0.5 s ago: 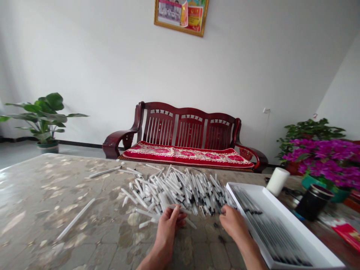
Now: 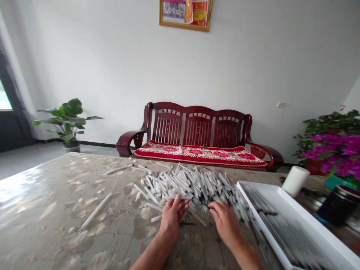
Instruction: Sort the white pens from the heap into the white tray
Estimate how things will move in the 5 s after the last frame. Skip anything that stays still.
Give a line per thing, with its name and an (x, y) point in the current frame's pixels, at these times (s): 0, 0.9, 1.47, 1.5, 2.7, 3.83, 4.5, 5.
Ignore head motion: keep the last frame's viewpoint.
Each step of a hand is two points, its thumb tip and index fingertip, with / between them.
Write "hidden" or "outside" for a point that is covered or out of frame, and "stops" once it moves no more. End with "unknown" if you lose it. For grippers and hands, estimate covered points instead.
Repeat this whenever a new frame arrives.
white pen: (181, 198) (191, 205) (191, 204) (187, 203) (184, 203) (191, 195) (197, 196) (199, 195)
thin pen refill: (204, 204) (203, 211) hidden hidden hidden hidden hidden hidden
left hand: (180, 195)/(179, 197) (193, 201)/(190, 205) (188, 205)/(188, 204) (186, 205)/(186, 203) (186, 201)/(184, 202) (194, 192)/(192, 194) (198, 193)/(195, 195) (200, 193)/(196, 195)
right hand: (213, 209)/(208, 209) (206, 211)/(205, 212) (217, 211)/(205, 200) (219, 206)/(208, 198) (226, 206)/(222, 205) (213, 198)/(210, 196) (210, 196)/(209, 195) (210, 196)/(208, 197)

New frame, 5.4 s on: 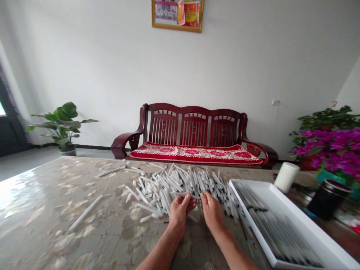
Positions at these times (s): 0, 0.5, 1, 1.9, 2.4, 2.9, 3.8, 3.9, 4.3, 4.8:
right hand: (202, 193)/(200, 202) (201, 194)/(200, 204) (202, 193)/(201, 203) (208, 189)/(207, 203) (219, 192)/(214, 190) (217, 200)/(214, 194) (205, 198)/(202, 193) (204, 199)/(201, 192) (204, 198)/(201, 195) (208, 194)/(208, 193)

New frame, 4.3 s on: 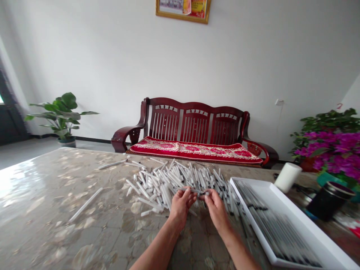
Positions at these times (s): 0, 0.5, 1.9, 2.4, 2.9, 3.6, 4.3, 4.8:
left hand: (192, 186)/(189, 189) (193, 188)/(190, 190) (199, 194)/(194, 190) (196, 191)/(193, 190) (194, 188)/(192, 189) (199, 195)/(198, 196) (193, 190)/(194, 192) (188, 189)/(188, 191)
right hand: (205, 195)/(202, 192) (209, 191)/(209, 190) unknown

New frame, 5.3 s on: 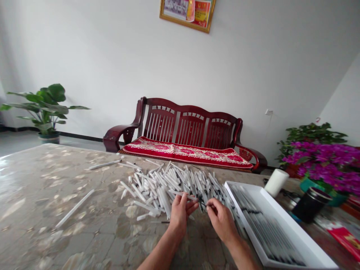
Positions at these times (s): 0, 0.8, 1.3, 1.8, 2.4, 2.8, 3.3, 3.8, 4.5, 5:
white pen: (187, 197) (189, 198) (189, 198) (194, 200) (195, 201) (196, 202) (195, 204) (197, 205) (197, 203) (196, 216)
left hand: (188, 189)/(187, 196) (193, 194)/(191, 197) (194, 195)/(191, 198) (198, 197)/(193, 199) (199, 198)/(194, 200) (199, 201)/(195, 203) (200, 202)/(195, 205) (201, 202)/(196, 206) (204, 205)/(198, 205) (200, 204)/(198, 214)
right hand: (209, 206)/(206, 208) (217, 214)/(214, 212) (211, 211)/(210, 212) (207, 204)/(205, 204) (207, 204)/(204, 204) (208, 203)/(203, 210) (206, 205)/(205, 212) (209, 204)/(206, 215) (210, 202)/(206, 216) (214, 200)/(210, 204)

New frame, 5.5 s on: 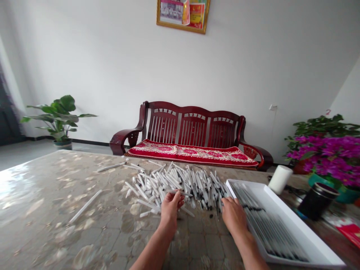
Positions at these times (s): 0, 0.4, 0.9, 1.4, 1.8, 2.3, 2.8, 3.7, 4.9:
white pen: (179, 193) (177, 193) (185, 195) (192, 200) (196, 201) (202, 202) (258, 185) hidden hidden
left hand: (183, 190)/(179, 193) (181, 190)/(178, 193) (186, 191)/(182, 195) (192, 196)/(189, 198) (196, 199)/(193, 201) (200, 203)/(197, 201) (199, 203)/(195, 202) (185, 192)/(183, 192) (191, 195)/(190, 198)
right hand: (226, 205)/(221, 204) (225, 204)/(223, 202) (208, 205)/(203, 200) (206, 205)/(200, 204) (200, 207)/(201, 207) (207, 201)/(205, 200) (255, 177)/(252, 181) (250, 188)/(249, 191) (195, 205)/(189, 202)

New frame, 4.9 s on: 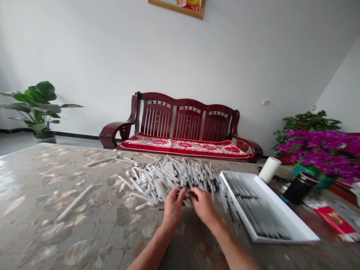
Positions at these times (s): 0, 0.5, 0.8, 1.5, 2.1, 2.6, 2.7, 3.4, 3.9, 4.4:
white pen: (181, 191) (172, 188) (172, 187) (171, 186) (163, 186) (174, 187) (181, 190) (176, 189) (178, 191) (182, 192)
left hand: (187, 187)/(186, 189) (176, 182)/(177, 189) (180, 184)/(177, 188) (178, 183)/(177, 189) (166, 184)/(167, 185) (181, 182)/(179, 188) (187, 186)/(185, 191) (185, 187)/(182, 189) (187, 189)/(184, 191) (191, 190)/(186, 192)
right hand: (190, 195)/(185, 193) (206, 196)/(202, 192) (205, 195)/(201, 193) (201, 194)/(200, 194) (199, 196)/(193, 197) (197, 195)/(193, 196) (193, 196)/(193, 196) (204, 204)/(199, 203) (196, 195)/(195, 194) (196, 196)/(195, 196)

